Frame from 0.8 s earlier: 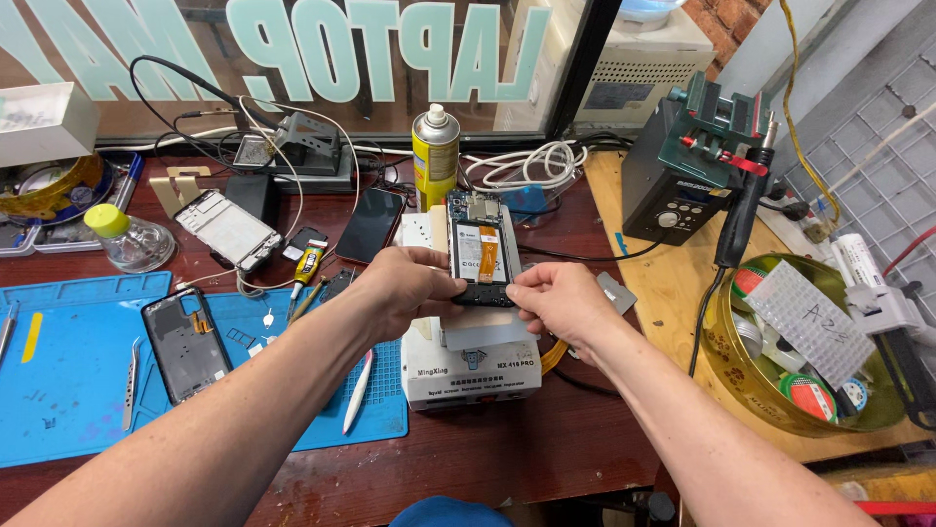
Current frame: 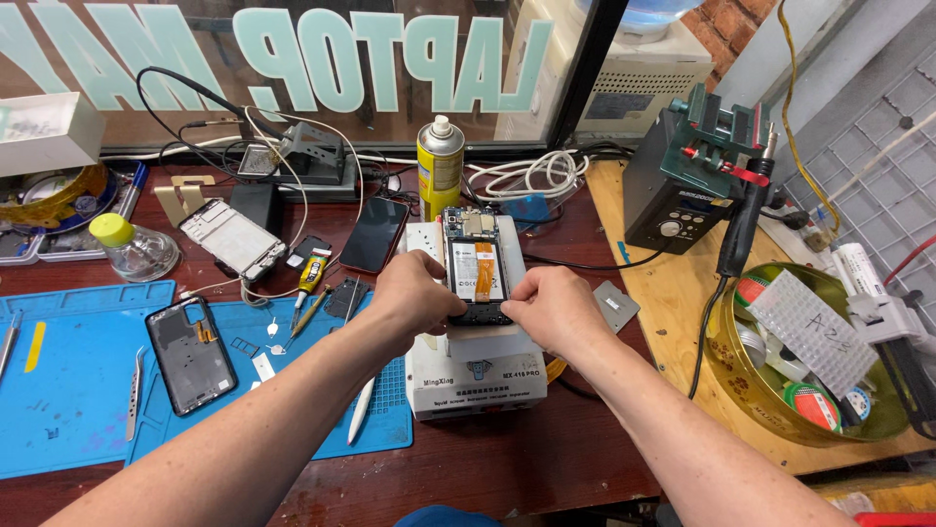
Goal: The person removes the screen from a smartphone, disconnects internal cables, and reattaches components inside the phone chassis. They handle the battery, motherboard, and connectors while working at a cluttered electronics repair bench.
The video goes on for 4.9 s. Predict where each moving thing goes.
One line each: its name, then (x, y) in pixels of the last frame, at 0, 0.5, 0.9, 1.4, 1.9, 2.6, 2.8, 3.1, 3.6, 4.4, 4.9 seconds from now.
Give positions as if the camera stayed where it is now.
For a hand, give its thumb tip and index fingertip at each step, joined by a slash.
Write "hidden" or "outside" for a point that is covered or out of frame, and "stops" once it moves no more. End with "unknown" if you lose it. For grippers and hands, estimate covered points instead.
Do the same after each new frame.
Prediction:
black phone back housing: (190, 354) (190, 354) (190, 354) (190, 354) (190, 354) (190, 354) (188, 362) (192, 357) (207, 345) (212, 355) (212, 355)
small black motherboard cover plate: (347, 299) (347, 299) (347, 299) (311, 272) (261, 236) (210, 322) (225, 344) (229, 354) (240, 364) (262, 360) (275, 358)
left hand: (461, 310)/(442, 280) (423, 285)/(415, 290) (354, 314)/(333, 302) (343, 300)/(329, 283) (351, 272)/(335, 274) (164, 385)/(152, 384) (160, 386)/(152, 385) (165, 378)/(161, 379) (178, 369)/(179, 371) (304, 304)/(303, 306) (459, 302)/(452, 280)
right hand: (506, 309)/(517, 305) (494, 270)/(502, 268) (454, 265)/(460, 268) (440, 267)/(445, 270) (354, 260)/(358, 235) (291, 313)/(295, 298) (291, 332)/(297, 317) (287, 344)/(296, 329) (274, 353)/(288, 330) (461, 237)/(476, 231) (478, 272)/(502, 271)

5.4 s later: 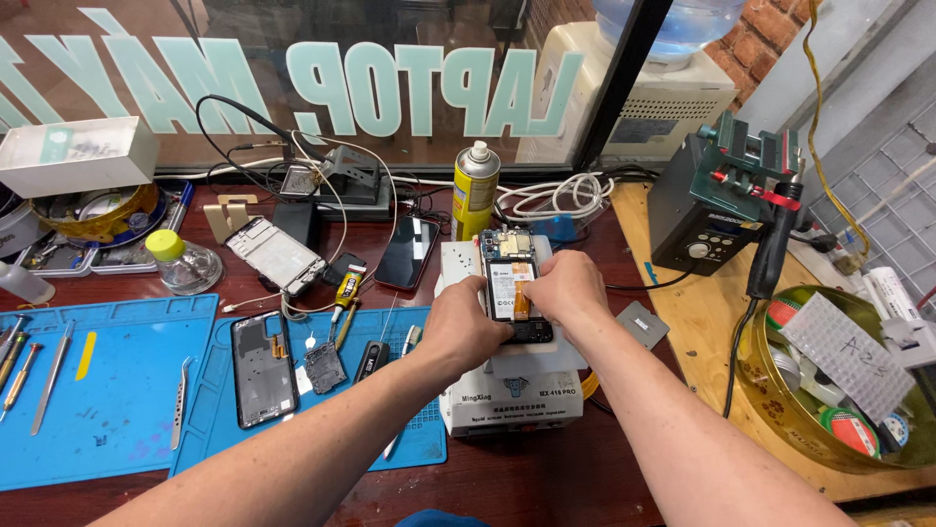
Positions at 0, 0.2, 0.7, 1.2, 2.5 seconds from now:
open smartphone chassis with battery and orange flex cable: (513, 285) (513, 285) (515, 285) (518, 282) (549, 253)
left hand: (508, 334)/(484, 286) (507, 334)/(481, 283) (508, 335)/(482, 284) (503, 318)/(467, 276) (472, 234)/(463, 232)
right hand: (524, 291)/(537, 281) (525, 287)/(538, 277) (519, 276)/(531, 279) (524, 270)/(537, 271) (561, 238)/(540, 234)

